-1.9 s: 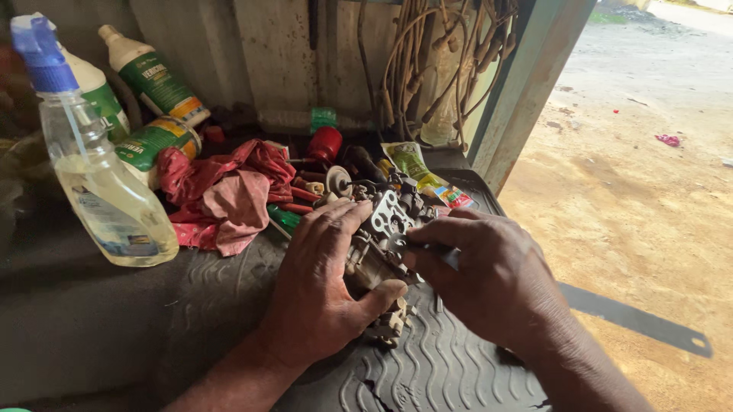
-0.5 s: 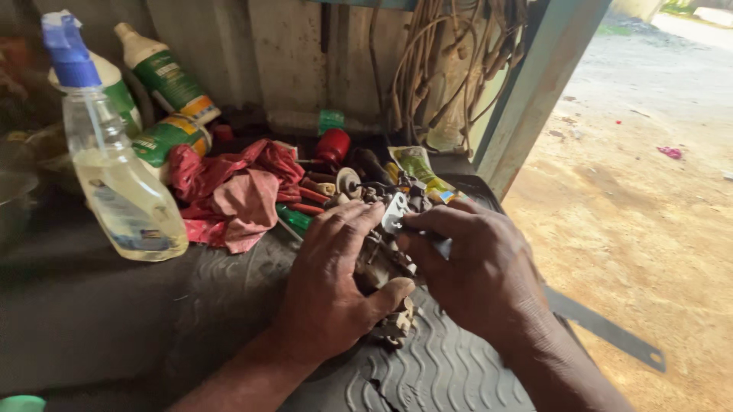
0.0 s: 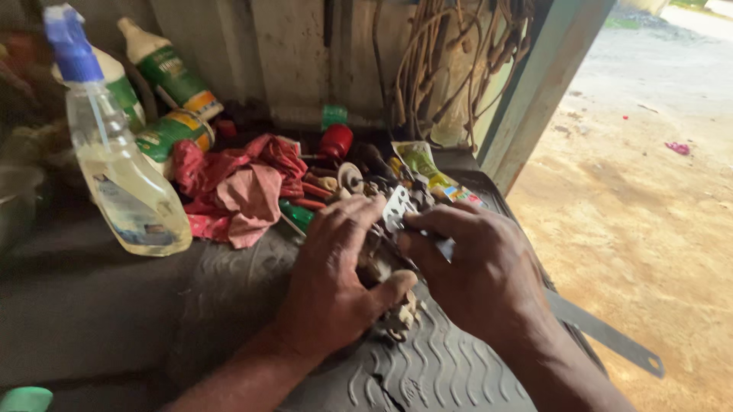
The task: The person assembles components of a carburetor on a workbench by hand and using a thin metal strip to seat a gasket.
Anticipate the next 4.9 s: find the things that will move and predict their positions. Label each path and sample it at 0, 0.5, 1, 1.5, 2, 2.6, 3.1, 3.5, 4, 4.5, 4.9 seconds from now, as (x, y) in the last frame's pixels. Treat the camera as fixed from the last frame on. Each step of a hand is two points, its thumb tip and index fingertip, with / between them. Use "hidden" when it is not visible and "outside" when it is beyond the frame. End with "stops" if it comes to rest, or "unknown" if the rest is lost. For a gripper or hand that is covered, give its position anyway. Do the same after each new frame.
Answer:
thin metal hacksaw blade: (554, 303) (555, 316) (537, 304) (544, 306) (549, 316) (548, 321) (596, 273) (634, 234) (480, 194) (530, 159) (601, 204)
right hand: (403, 246)/(411, 232) (403, 247)/(404, 226) (395, 231)/(402, 217) (399, 236)/(407, 227) (404, 235)/(409, 222) (402, 231)/(403, 221) (438, 224)/(440, 205) (619, 184)/(611, 171) (484, 242)/(486, 238) (476, 249)/(475, 243) (471, 221)/(466, 207)

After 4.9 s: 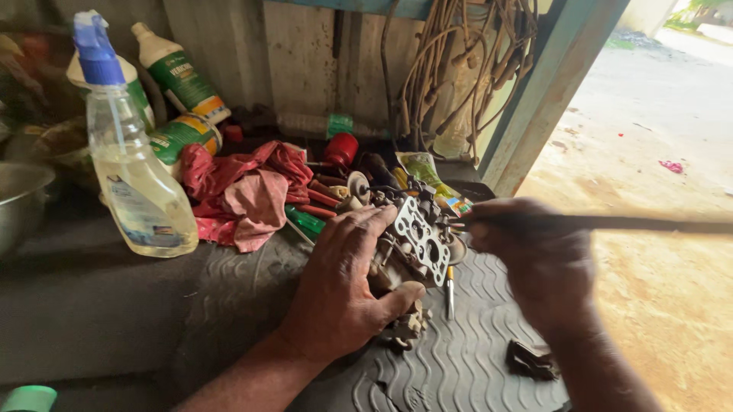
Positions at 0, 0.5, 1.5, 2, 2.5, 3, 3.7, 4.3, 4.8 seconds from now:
thin metal hacksaw blade: (607, 223) (590, 242) (556, 281) (550, 275) (569, 218) (587, 167) (518, 167) (458, 229) (504, 237)
red dotted cloth: (245, 192) (245, 192) (245, 192) (245, 192) (245, 192) (245, 192) (245, 177) (255, 172) (369, 251)
left hand: (419, 289)/(389, 207) (417, 288)/(389, 208) (425, 292)/(392, 209) (420, 291)/(389, 209) (423, 291)/(393, 209) (431, 296)/(395, 208) (272, 209)/(262, 199) (258, 166)/(257, 174) (444, 344)/(436, 301)
right hand: (480, 235)/(475, 221) (431, 238)/(429, 225) (433, 259)/(437, 253) (425, 251)/(429, 242) (432, 225)/(433, 216) (479, 220)/(470, 213) (485, 236)/(476, 235) (464, 236)/(474, 217) (428, 296)/(431, 255)

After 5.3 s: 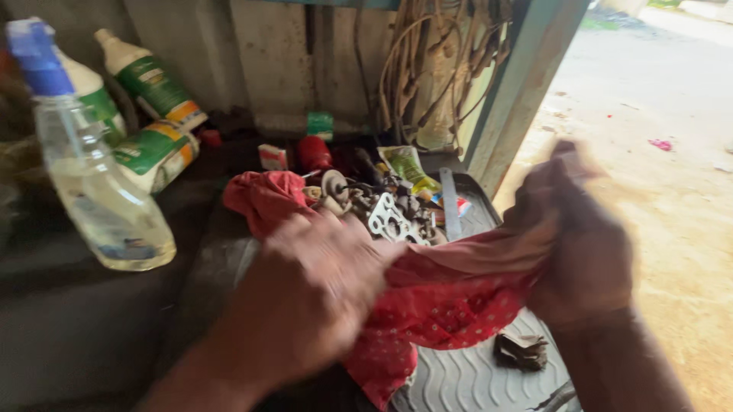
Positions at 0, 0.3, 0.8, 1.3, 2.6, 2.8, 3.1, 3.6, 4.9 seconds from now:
metal carburetor: (384, 225) (384, 225) (384, 225) (384, 225) (377, 252) (375, 245) (371, 243) (380, 245) (372, 240)
red dotted cloth: (412, 286) (300, 286) (282, 325) (247, 327) (325, 366) (332, 363) (329, 365) stops
left hand: (386, 294)/(390, 255) (255, 227)/(266, 226) (310, 221)/(291, 225) (248, 237)/(253, 241) (398, 300)/(350, 190) (391, 298)/(350, 188) (393, 293)/(350, 187) stops
right hand: (590, 155)/(578, 176) (444, 258)/(419, 273) (380, 299)/(363, 294) (395, 410)/(377, 391) (427, 294)/(438, 299) (422, 212)/(427, 207) (406, 221)/(385, 198) (447, 267)/(446, 269) (413, 290)/(406, 243)

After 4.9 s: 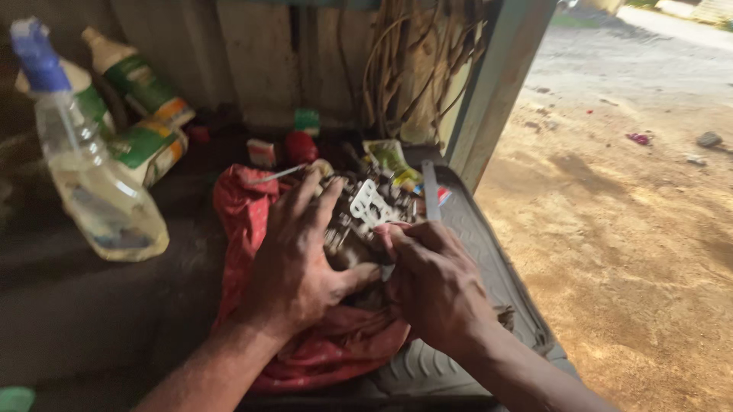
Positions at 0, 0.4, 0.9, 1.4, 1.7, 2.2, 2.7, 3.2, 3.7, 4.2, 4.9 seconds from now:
metal carburetor: (359, 227) (376, 227) (346, 240) (346, 240) (346, 240) (346, 240) (346, 240) (346, 240) (299, 234) (243, 193) (364, 239)
red dotted cloth: (315, 343) (303, 339) (301, 359) (262, 342) (254, 339) (264, 333) (193, 293) (190, 336) (166, 330) (253, 330) (244, 303)
green bottle cap: (14, 399) (14, 399) (14, 399) (14, 399) (61, 356) (130, 326) (172, 307) stops
left hand: (375, 273)/(335, 178) (378, 276)/(347, 170) (292, 312)/(274, 234) outside/(39, 378) (93, 356)/(93, 328) (253, 250)/(220, 195) (34, 151)/(50, 139) (204, 236)/(207, 217) (301, 242)/(260, 216) (210, 183)/(197, 180) (364, 236)/(334, 224)
right hand: (397, 273)/(390, 227) (406, 292)/(401, 279) (391, 308)/(380, 291) (378, 318)/(372, 285) (374, 313)/(372, 287) (383, 317)/(375, 290) (399, 319)/(388, 299) (394, 317)/(387, 298) (336, 334)/(326, 321) (314, 352)/(305, 342) (317, 355)/(309, 345)

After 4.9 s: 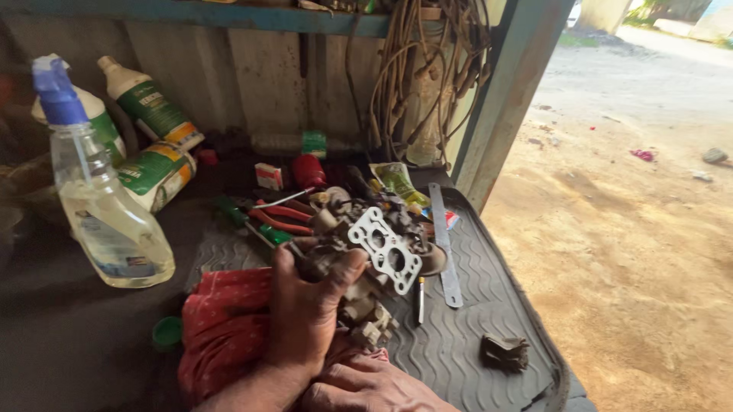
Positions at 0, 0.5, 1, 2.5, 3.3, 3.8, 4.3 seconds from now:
folded dark sandpaper: (504, 351) (488, 346) (389, 282) (399, 266) (374, 231) (370, 249) (370, 236)
left hand: (360, 262)/(330, 246) (366, 273)/(326, 239) (390, 329)/(354, 260) (371, 309)/(336, 231) (373, 312)/(340, 240) (370, 313)/(344, 244) (374, 303)/(343, 234)
right hand: (309, 388)/(302, 377) (490, 352)/(483, 314) (409, 278)/(404, 261) (407, 267)/(404, 252) (389, 244)/(379, 214) (393, 247)/(372, 226) (400, 235)/(375, 217)

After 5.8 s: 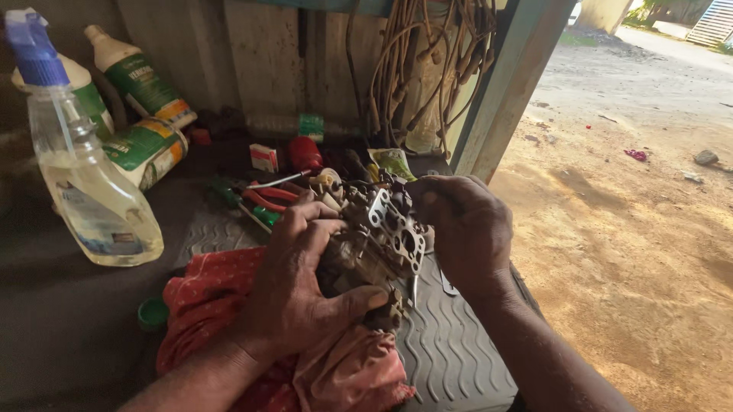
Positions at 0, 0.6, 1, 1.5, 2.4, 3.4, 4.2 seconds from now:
metal carburetor: (372, 246) (355, 246) (361, 248) (355, 245) (369, 248) (367, 245) (366, 243)
folded dark sandpaper: (403, 200) (381, 213) (397, 227) (363, 209) (426, 230) (400, 260) (396, 248)
left hand: (380, 304)/(345, 225) (375, 294)/(347, 221) (380, 301)/(343, 221) (378, 289)/(341, 216) (375, 282)/(337, 216) (377, 277)/(337, 211) (382, 282)/(345, 217)
right hand: (423, 198)/(415, 187) (389, 208)/(389, 203) (402, 213)/(395, 208) (387, 207)/(383, 199) (454, 225)/(440, 216) (424, 254)/(415, 248) (409, 246)/(398, 234)

